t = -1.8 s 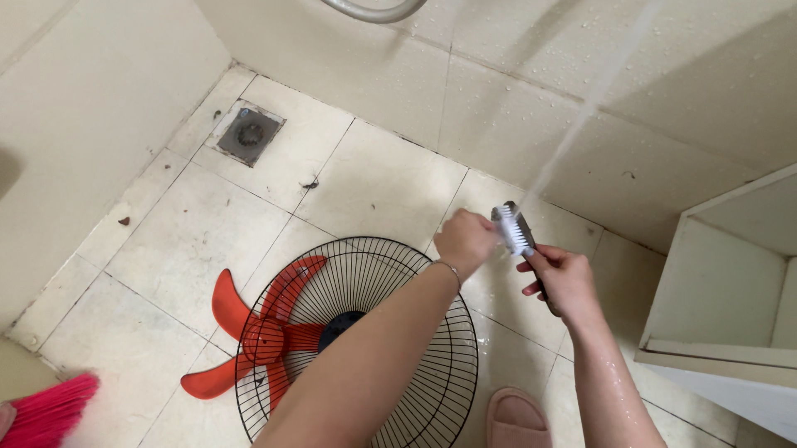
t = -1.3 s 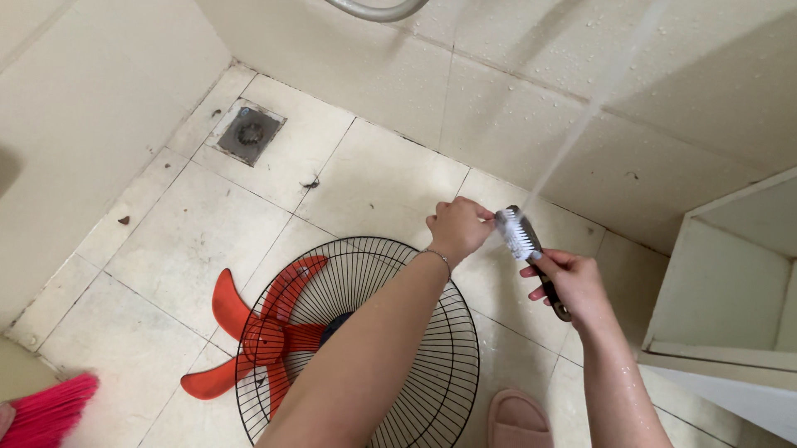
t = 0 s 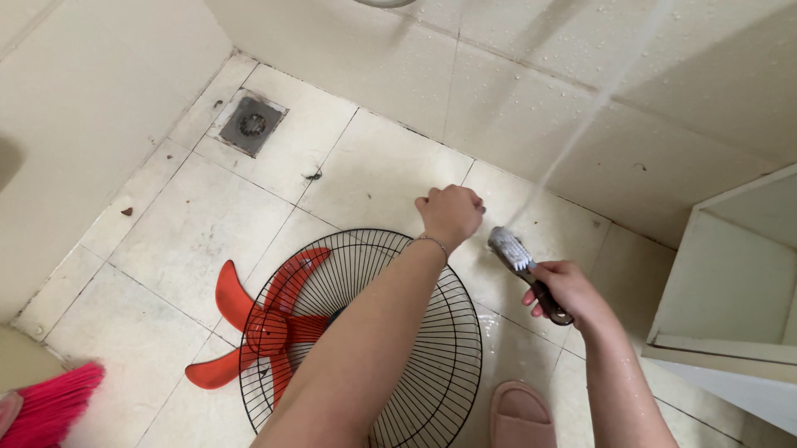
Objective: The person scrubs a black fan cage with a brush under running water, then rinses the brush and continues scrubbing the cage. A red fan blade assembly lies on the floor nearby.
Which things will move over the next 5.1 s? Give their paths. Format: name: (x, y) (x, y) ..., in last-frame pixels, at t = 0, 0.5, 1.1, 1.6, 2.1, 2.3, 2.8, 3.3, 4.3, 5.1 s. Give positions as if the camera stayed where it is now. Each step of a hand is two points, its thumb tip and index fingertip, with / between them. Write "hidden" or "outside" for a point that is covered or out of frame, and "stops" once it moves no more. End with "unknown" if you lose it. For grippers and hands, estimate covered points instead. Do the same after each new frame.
black scrub brush with white bristles: (528, 273) (531, 275) (529, 279) (533, 261) (485, 201) (515, 223) (517, 224) (539, 222) (540, 216) (602, 200)
black wire fan cage: (359, 339) (359, 339) (359, 339) (359, 339) (359, 339) (359, 339) (356, 339) (411, 322) (533, 284) (503, 284)
left hand: (482, 208)/(476, 210) (516, 216)/(514, 221) (460, 220)/(462, 223) (469, 221)/(477, 223) (545, 206)/(545, 204) (501, 204)/(505, 202) (233, 317)/(220, 331) (288, 234)/(300, 236) (521, 106)/(512, 128) (478, 152)/(466, 131)
right hand: (534, 267)/(523, 276) (537, 269)/(523, 279) (530, 273)/(523, 279) (534, 264)/(531, 260) (503, 235)/(510, 233) (510, 233)/(521, 217) (516, 234)/(517, 212) (539, 231)/(542, 206) (554, 238)/(551, 207) (593, 212)/(600, 190)

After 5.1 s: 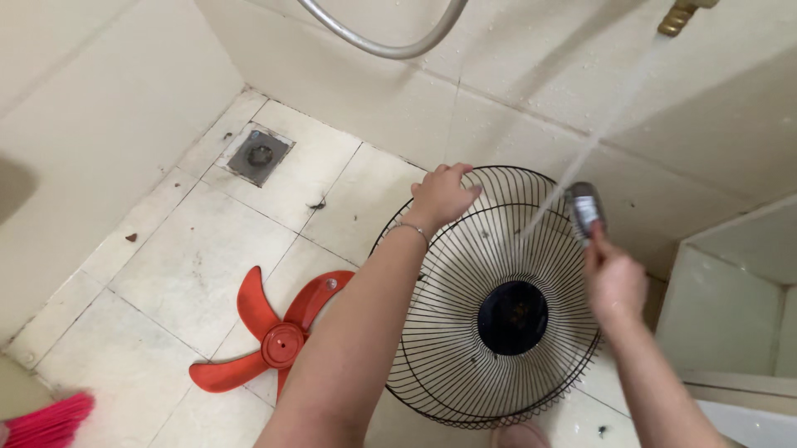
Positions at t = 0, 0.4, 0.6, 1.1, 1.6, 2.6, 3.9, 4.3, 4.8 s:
black scrub brush with white bristles: (592, 233) (560, 234) (515, 257) (559, 217) (546, 224) (556, 275) (567, 264) (584, 286) (658, 284)
black wire fan cage: (504, 309) (487, 307) (484, 303) (479, 306) (478, 307) (445, 316) (449, 313) (453, 316) (484, 321)
left hand: (479, 187)/(467, 168) (455, 192)/(446, 175) (452, 190)/(444, 174) (445, 192)/(439, 177) (447, 193)/(440, 178) (404, 252)/(380, 205) (404, 268)/(386, 210) (401, 270)/(392, 219) (440, 246)/(419, 205)
right hand: (584, 244)/(589, 224) (555, 249)/(558, 227) (525, 279)/(522, 255) (555, 225)/(558, 208) (542, 243)/(546, 216) (543, 282)/(564, 264) (559, 269)/(578, 261) (581, 288)/(574, 296) (647, 292)/(639, 295)

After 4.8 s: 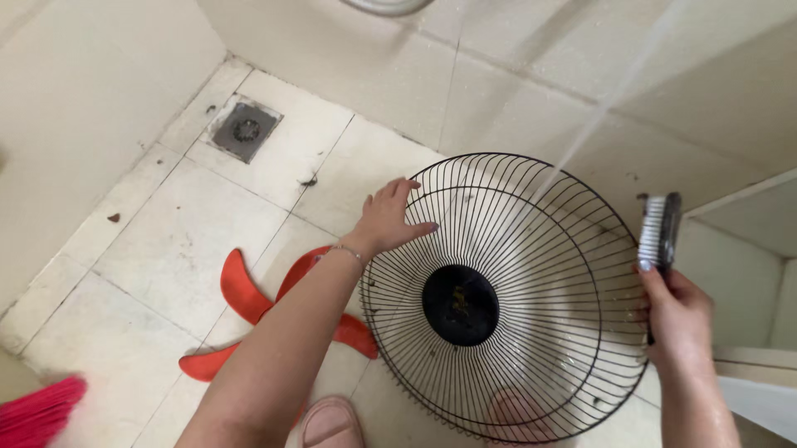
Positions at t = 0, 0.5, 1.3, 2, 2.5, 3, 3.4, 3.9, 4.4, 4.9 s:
black scrub brush with white bristles: (656, 261) (544, 340) (543, 216) (496, 280) (484, 300) (517, 298) (522, 288) (487, 329) (529, 275) (482, 289)
black wire fan cage: (479, 301) (504, 268) (476, 315) (436, 357) (440, 356) (440, 350) (435, 324) (430, 301) (450, 267) (453, 299)
left hand: (434, 226)/(413, 183) (381, 166)/(377, 176) (366, 293)/(369, 290) (334, 310)/(336, 303) (335, 307)/(339, 305) (345, 296)/(348, 294) (339, 279)/(343, 270) (324, 269)/(326, 266) (347, 291)/(343, 269) (343, 307)/(343, 284)
right hand: (645, 269)/(636, 273) (558, 366)/(575, 333) (540, 230)/(556, 217) (497, 288)/(496, 274) (498, 299)/(501, 299) (513, 303)/(517, 307) (521, 298)/(521, 305) (494, 330)/(499, 335) (525, 287)/(522, 291) (494, 292)/(498, 291)

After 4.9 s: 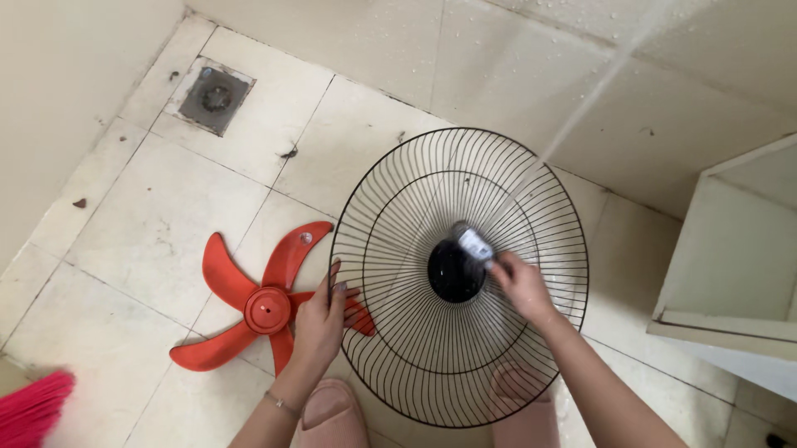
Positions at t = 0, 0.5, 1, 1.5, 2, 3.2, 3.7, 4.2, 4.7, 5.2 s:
black scrub brush with white bristles: (487, 258) (488, 266) (478, 260) (477, 264) (481, 262) (469, 274) (474, 259) (512, 233) (509, 236) (529, 246)
black wire fan cage: (457, 273) (465, 280) (468, 290) (474, 300) (478, 310) (482, 320) (481, 331) (476, 333) (478, 339) (475, 340)
left hand: (340, 287)/(338, 263) (351, 289)/(346, 263) (351, 294)/(345, 269) (358, 296)/(354, 274) (359, 306)/(357, 284) (364, 308)/(364, 294) (364, 310)/(364, 293) (362, 315)/(361, 300) (360, 331)/(365, 328) (358, 338)/(358, 331)
right hand: (500, 261)/(504, 259) (498, 270)/(504, 271) (485, 268)/(498, 262) (487, 264)/(498, 256) (486, 271)/(499, 263) (470, 281)/(484, 272) (473, 270)/(487, 264) (510, 245)/(522, 242) (511, 250)/(517, 230) (534, 260)/(538, 243)

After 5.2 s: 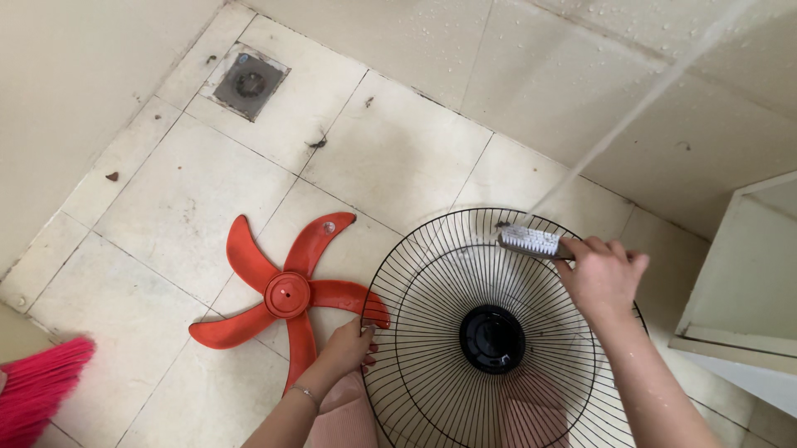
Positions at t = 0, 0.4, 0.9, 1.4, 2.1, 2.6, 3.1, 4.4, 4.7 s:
black scrub brush with white bristles: (557, 249) (581, 239) (608, 181) (665, 127) (658, 147) (651, 141) (676, 152) (674, 136) (677, 145)
black wire fan cage: (494, 339) (486, 342) (456, 361) outside stops
left hand: (374, 327)/(373, 320) (358, 328)/(362, 299) (331, 345)/(336, 338) (317, 230)/(303, 203) (529, 120)/(534, 115) (572, 116)/(571, 117) (579, 134)/(590, 133) (582, 134)/(590, 133) (569, 126)/(587, 118)
right hand: (561, 263)/(566, 246) (591, 255)/(592, 241) (623, 196)/(627, 182) (664, 151)/(678, 126) (670, 162)/(655, 150) (669, 157)/(651, 134) (692, 169)/(673, 144) (686, 157)/(674, 133) (686, 163)/(676, 143)

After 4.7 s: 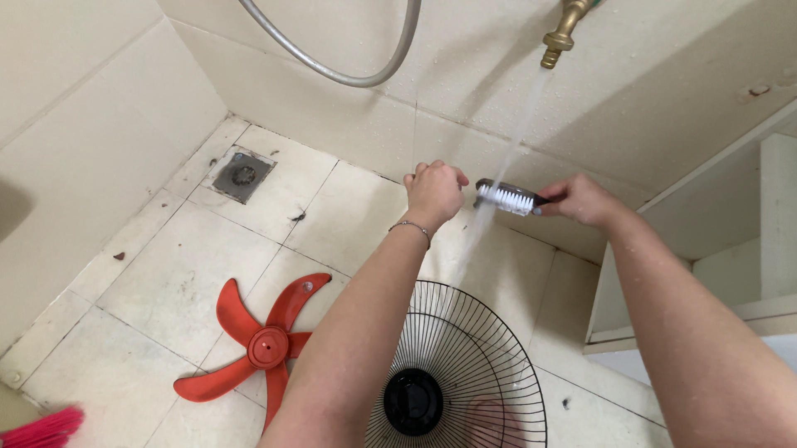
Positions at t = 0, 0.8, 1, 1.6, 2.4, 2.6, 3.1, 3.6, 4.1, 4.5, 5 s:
black scrub brush with white bristles: (534, 202) (532, 210) (534, 221) (526, 223) (523, 207) (523, 206) (533, 202) (530, 196) (537, 192) stops
black wire fan cage: (412, 401) (412, 401) (412, 401) (412, 391) hidden hidden outside outside outside outside outside
left hand: (453, 192)/(464, 187) (437, 201)/(447, 197) (354, 290)/(360, 267) (296, 386)/(294, 361) (292, 247)/(299, 226) (299, 263)/(302, 242) (306, 276)/(308, 260) (296, 279)/(297, 261) stops
right hand: (541, 213)/(535, 201) (541, 222)/(535, 211) (544, 227)/(537, 216) (534, 231)/(530, 226) (527, 212)/(525, 207) (529, 212)/(525, 206) (538, 209)/(533, 204) (535, 205)/(530, 196) (542, 200)/(538, 191) (540, 203)/(537, 203) (544, 200)/(540, 202)

